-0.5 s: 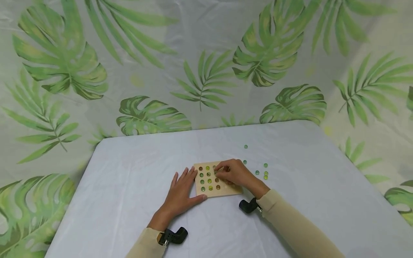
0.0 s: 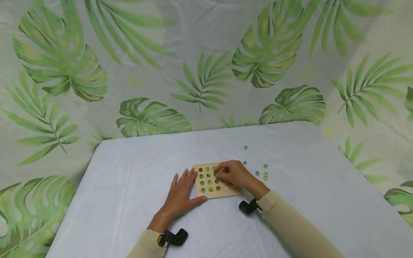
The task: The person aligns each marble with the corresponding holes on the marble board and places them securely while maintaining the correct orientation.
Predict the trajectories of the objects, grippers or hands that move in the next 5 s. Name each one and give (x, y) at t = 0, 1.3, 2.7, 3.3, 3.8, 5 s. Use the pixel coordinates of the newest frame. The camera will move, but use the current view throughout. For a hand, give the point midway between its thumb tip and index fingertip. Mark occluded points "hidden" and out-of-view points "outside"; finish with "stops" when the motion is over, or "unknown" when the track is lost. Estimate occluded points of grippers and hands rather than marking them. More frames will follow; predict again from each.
green glass marble: (257, 173) hidden (257, 172) (257, 172) (247, 170) (223, 172)
right hand: (218, 173) (247, 167) (259, 173) (259, 172) (249, 170) (225, 172)

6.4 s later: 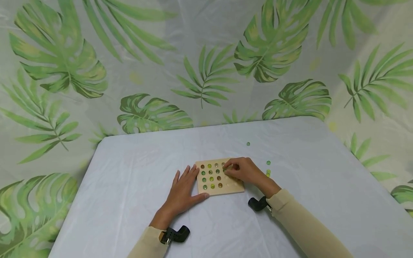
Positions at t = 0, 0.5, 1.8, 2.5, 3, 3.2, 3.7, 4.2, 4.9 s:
right hand: (227, 170) (227, 170) (253, 159) (264, 159) (268, 160) stops

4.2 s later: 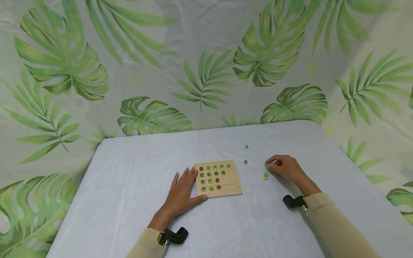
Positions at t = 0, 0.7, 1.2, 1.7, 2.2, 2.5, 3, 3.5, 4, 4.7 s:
green glass marble: (267, 165) (264, 163) (255, 164) (247, 164) (239, 165) (236, 168) (231, 171) stops
right hand: (269, 165) (267, 164) (258, 165) (248, 164) (241, 165) (237, 168) (234, 171) stops

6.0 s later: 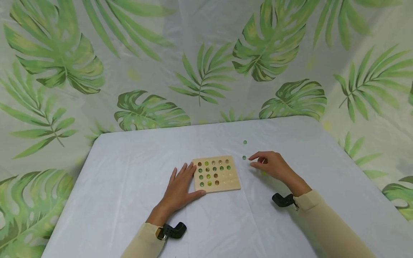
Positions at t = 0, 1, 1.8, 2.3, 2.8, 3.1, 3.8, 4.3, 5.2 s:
yellow glass marble: hidden hidden (265, 169) (265, 169) (264, 167) (262, 166) (249, 165) (237, 168) (223, 173)
right hand: (252, 162) (263, 166) (266, 168) (267, 169) (265, 167) (263, 166) (251, 166) (239, 168) (225, 174)

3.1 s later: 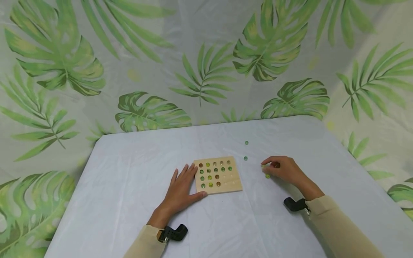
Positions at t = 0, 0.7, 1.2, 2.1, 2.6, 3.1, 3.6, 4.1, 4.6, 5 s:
yellow glass marble: (263, 167) (250, 166) (238, 169) (224, 174) stops
right hand: (265, 167) (253, 167) (240, 169) (226, 176) (226, 176) (225, 176) (225, 175) (230, 174) (242, 171) (252, 170)

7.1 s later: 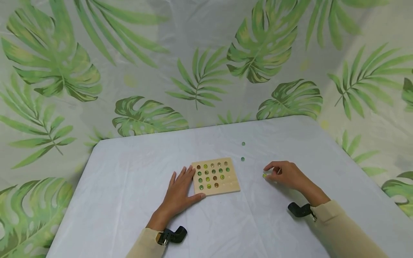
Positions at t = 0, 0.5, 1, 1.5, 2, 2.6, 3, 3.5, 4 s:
yellow glass marble: (265, 176) (265, 175) (265, 175) (260, 174) (254, 172) (244, 171) (240, 171) (236, 171) (232, 172)
right hand: (267, 174) (267, 175) (266, 175) (262, 175) (256, 173) (246, 171) (242, 171) (238, 170) (234, 173)

